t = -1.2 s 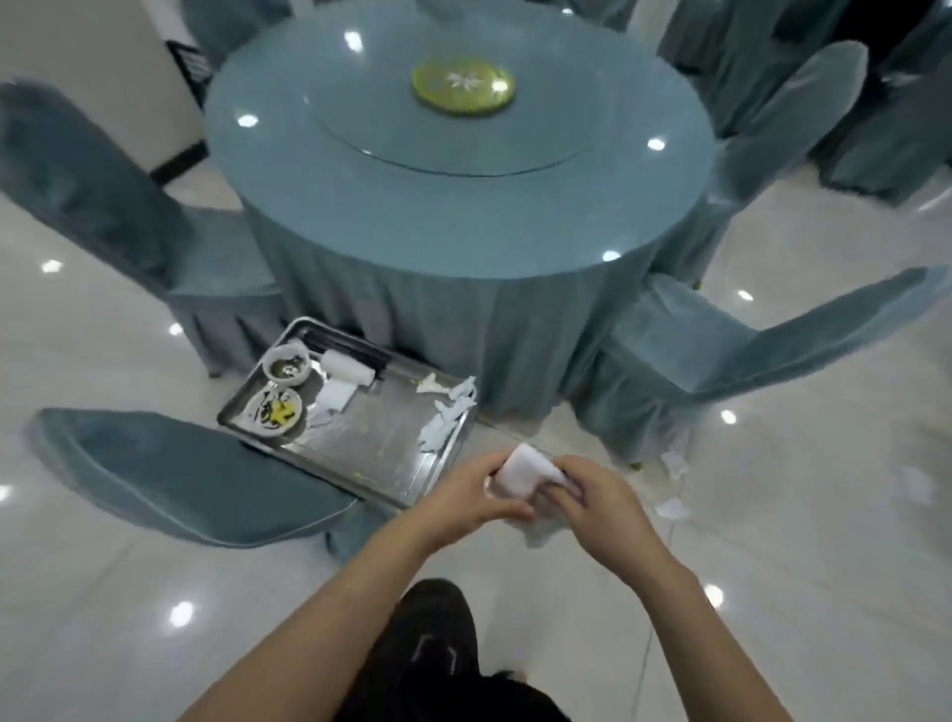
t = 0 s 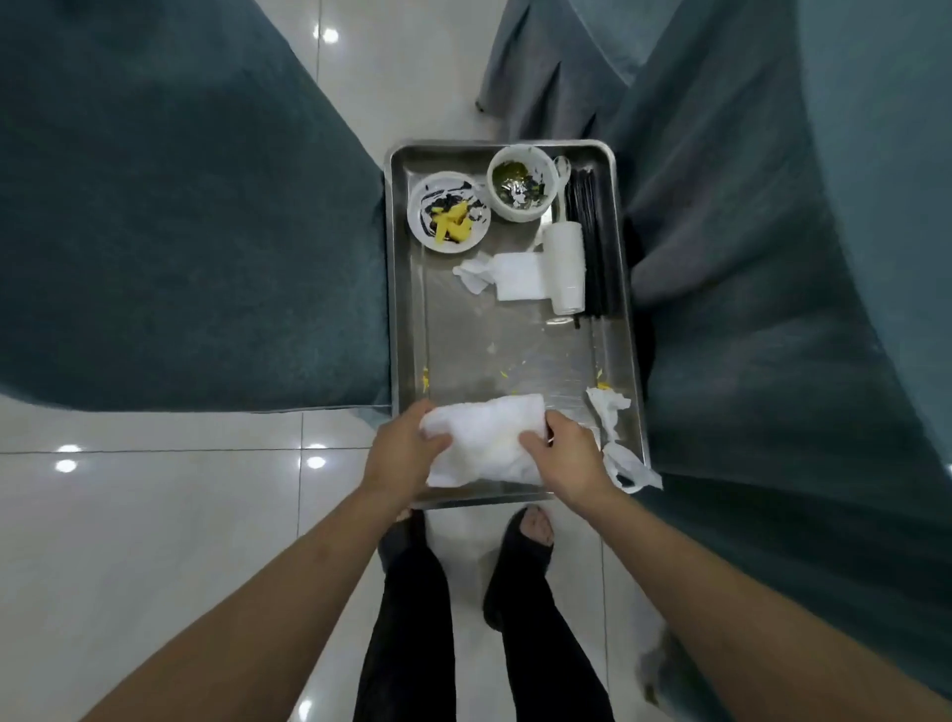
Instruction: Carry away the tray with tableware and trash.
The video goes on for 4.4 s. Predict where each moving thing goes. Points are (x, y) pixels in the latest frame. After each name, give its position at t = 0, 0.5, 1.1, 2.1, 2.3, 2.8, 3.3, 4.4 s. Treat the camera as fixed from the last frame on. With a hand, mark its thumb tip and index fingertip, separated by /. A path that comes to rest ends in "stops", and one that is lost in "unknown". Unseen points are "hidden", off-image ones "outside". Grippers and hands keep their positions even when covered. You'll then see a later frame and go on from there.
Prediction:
metal tray with tableware and trash: (513, 323) (513, 323) (510, 324) (542, 667) outside outside hidden hidden
white folded towel: (485, 441) (492, 432) (486, 432) outside outside outside hidden hidden
left hand: (448, 435)/(440, 411) (436, 403)/(435, 388) (388, 359)/(396, 368) outside outside outside unknown
right hand: (528, 435)/(542, 447) (576, 397)/(576, 393) (633, 337)/(622, 363) (771, 629)/(755, 673) outside outside unknown

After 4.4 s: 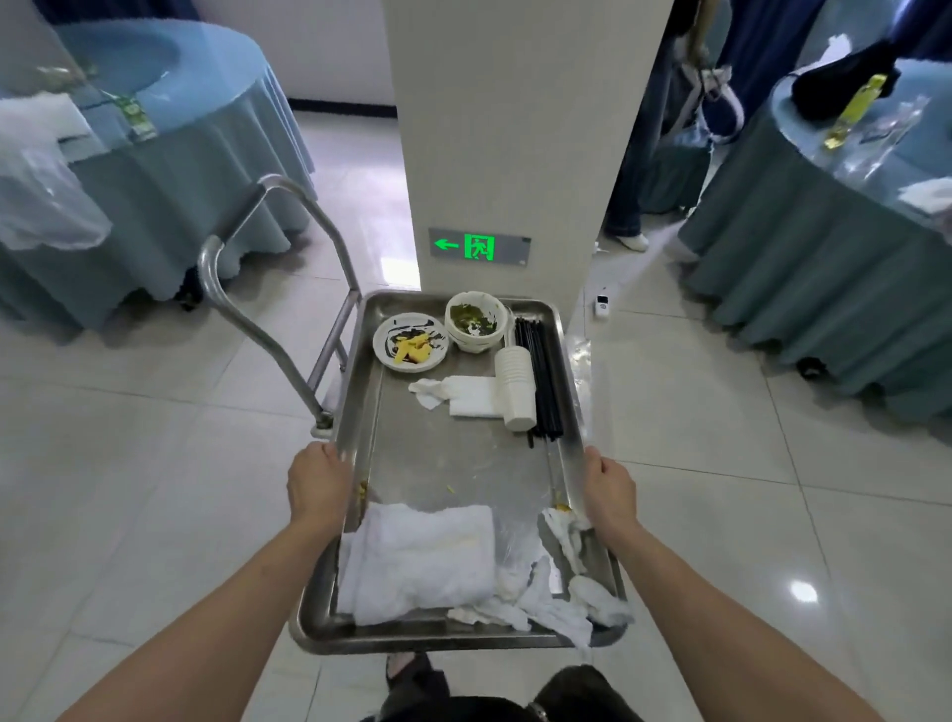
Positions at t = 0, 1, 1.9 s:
metal tray with tableware and trash: (458, 454) (427, 378) (461, 391)
white folded towel: (419, 561) (385, 426) (439, 425)
left hand: (325, 449)/(333, 466) (351, 362)/(354, 373) (408, 381)/(412, 389)
right hand: (597, 448)/(589, 488) (513, 396)/(504, 411) (516, 398)/(512, 410)

